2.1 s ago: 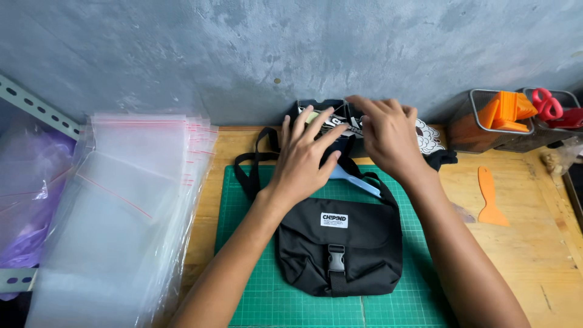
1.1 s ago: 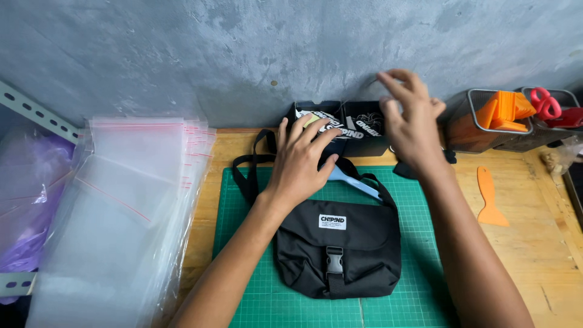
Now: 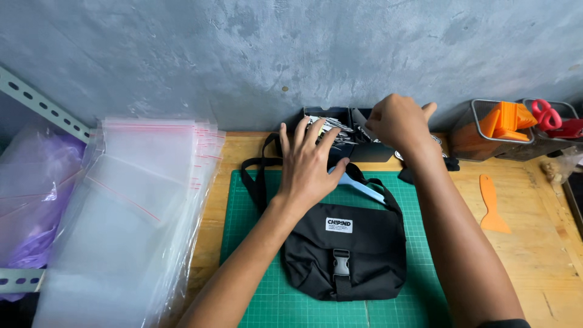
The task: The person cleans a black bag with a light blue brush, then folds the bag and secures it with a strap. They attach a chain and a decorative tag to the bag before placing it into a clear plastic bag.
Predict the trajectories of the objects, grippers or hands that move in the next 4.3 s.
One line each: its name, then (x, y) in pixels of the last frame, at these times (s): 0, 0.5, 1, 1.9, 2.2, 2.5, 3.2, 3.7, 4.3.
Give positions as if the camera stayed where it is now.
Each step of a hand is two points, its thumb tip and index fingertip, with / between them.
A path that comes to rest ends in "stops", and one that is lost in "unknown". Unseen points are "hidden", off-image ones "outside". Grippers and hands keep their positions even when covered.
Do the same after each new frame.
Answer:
light blue brush: (357, 186) (357, 186) (357, 186) (357, 186) (357, 186) (357, 186) (330, 226) (353, 236) (402, 211)
black and white logo tag: (363, 123) (335, 118) hidden hidden hidden hidden hidden hidden hidden
black and white logo tag: hidden hidden hidden (370, 105) (330, 112) hidden hidden hidden hidden
left hand: (345, 162)/(337, 131) (345, 161)/(328, 119) (344, 161)/(327, 124) (343, 157)/(326, 122) (342, 159)/(326, 118) (327, 153)/(322, 114) (291, 234)/(281, 224) (292, 237)/(281, 223) (306, 239)/(299, 202)
right hand: (377, 124)/(374, 128) (346, 117)/(344, 120) (379, 127)/(378, 124) (379, 107)/(377, 102) (339, 114)/(333, 105) (372, 147)/(372, 143) (340, 229)/(327, 220) (365, 237)/(351, 234) (423, 208)/(404, 207)

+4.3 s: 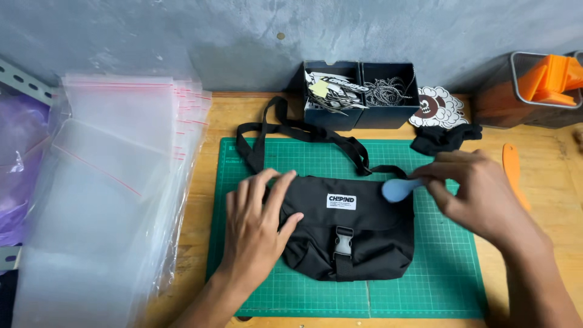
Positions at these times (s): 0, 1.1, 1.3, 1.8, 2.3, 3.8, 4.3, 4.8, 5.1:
black shoulder bag: (346, 228) (344, 227) (345, 227) (344, 227) (347, 228) (342, 201) (345, 235) (335, 235) (335, 228)
light blue brush: (410, 185) (438, 158) (374, 186) (366, 198) (370, 195) (384, 228) (371, 287) (337, 221) (320, 211)
left hand: (300, 215)/(292, 174) (310, 222)/(303, 188) (340, 238)/(334, 231) (326, 240)/(346, 246) (337, 233)/(354, 234) (331, 201)/(346, 202) (321, 138)/(328, 107) (268, 225)/(267, 206) (269, 208)/(272, 208)
right hand: (435, 182)/(413, 180) (452, 160)/(447, 156) (377, 205)/(371, 183) (379, 204)/(368, 192) (378, 203)/(371, 186) (381, 230)/(368, 212) (377, 305)/(351, 273) (348, 224)/(343, 219) (330, 211)/(324, 204)

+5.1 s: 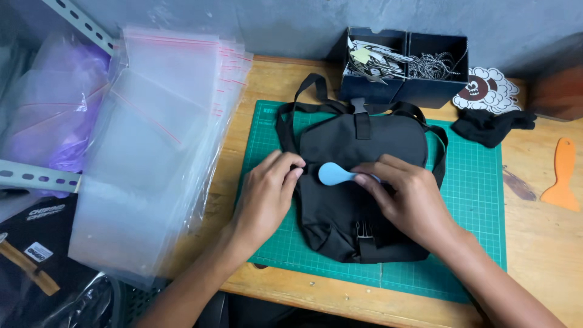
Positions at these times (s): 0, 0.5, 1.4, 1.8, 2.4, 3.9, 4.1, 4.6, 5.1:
black shoulder bag: (361, 196) (367, 188) (364, 190) (376, 197) (371, 185) (365, 187) (364, 185) (370, 183) (373, 181)
light blue brush: (349, 176) (352, 201) (386, 235) (414, 236) (476, 155) (325, 183) (359, 220) (444, 176) (362, 219)
left hand: (299, 168)/(302, 169) (322, 235)/(309, 242) (327, 243)/(322, 244) (329, 238)/(311, 249) (321, 229)/(314, 238) (307, 223)/(316, 224) (305, 222)/(315, 225) (310, 221)/(319, 225) (316, 221)/(323, 227)
right hand: (359, 178)/(353, 172) (361, 197)/(361, 201) (383, 224)/(406, 237) (416, 227)/(420, 234) (479, 165)/(484, 163) (328, 177)/(334, 182) (363, 214)/(370, 219) (456, 174)/(465, 179) (366, 210)/(370, 215)

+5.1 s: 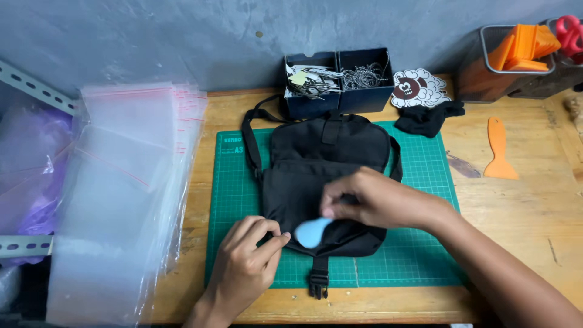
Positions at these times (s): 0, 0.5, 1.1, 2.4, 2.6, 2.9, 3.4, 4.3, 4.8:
black shoulder bag: (323, 187) (332, 185) (316, 166) (318, 210) (316, 206) (319, 205) (312, 201) stops
light blue brush: (322, 224) (397, 156) (447, 93) (294, 192) (310, 131) (303, 138) (289, 183) (301, 145) (292, 167)
left hand: (279, 235)/(286, 239) (294, 263)/(285, 240) (260, 202)/(253, 169) (287, 234)/(283, 203) (287, 236)/(282, 200) (289, 236)/(286, 200) (279, 238)/(280, 215) (277, 186)/(270, 199) (242, 169)/(238, 186)
right hand: (322, 215)/(328, 219) (407, 155)/(403, 153) (464, 94)/(452, 102) (303, 190)/(297, 193) (324, 135)/(318, 129) (315, 137)/(309, 134) (292, 172)/(289, 180) (311, 145)/(304, 144) (300, 160)/(294, 162)

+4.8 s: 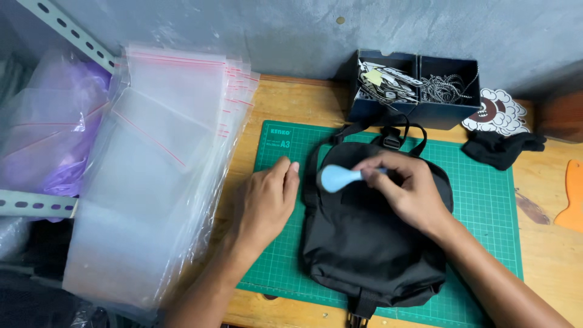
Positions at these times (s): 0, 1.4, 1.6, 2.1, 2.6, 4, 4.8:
light blue brush: (352, 176) (453, 222) (372, 221) (382, 271) (369, 214) (405, 300) (496, 201)
left hand: (296, 168)/(286, 184) (357, 280)/(371, 206) (356, 283)/(363, 203) (360, 288)/(366, 201) (317, 273)/(345, 189) (343, 246)/(351, 193) (335, 208)/(320, 166)
right hand: (363, 170)/(355, 171) (466, 216)/(467, 219) (379, 213)/(377, 215) (388, 263)/(391, 268) (375, 208)/(376, 213) (412, 289)/(421, 304) (468, 182)/(469, 169)

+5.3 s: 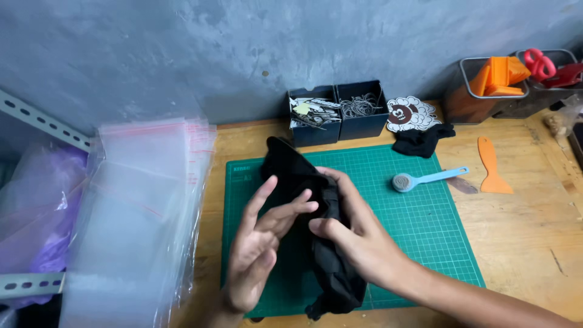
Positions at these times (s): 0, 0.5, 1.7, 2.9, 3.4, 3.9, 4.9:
black shoulder bag: (314, 228) (341, 229) (327, 234) (332, 228) (331, 226) (328, 231) (328, 231)
left hand: (271, 249)/(273, 181) (293, 223)/(291, 203) (288, 172)/(299, 155) (233, 190)/(232, 179) (239, 173)/(241, 162) (246, 167)/(251, 171) (258, 178)/(261, 172)
right hand: (316, 222)/(314, 173) (380, 197)/(381, 189) (357, 184)/(345, 174) (398, 167)/(404, 162) (373, 186)/(362, 167) (399, 156)/(403, 156) (410, 160)/(424, 148)

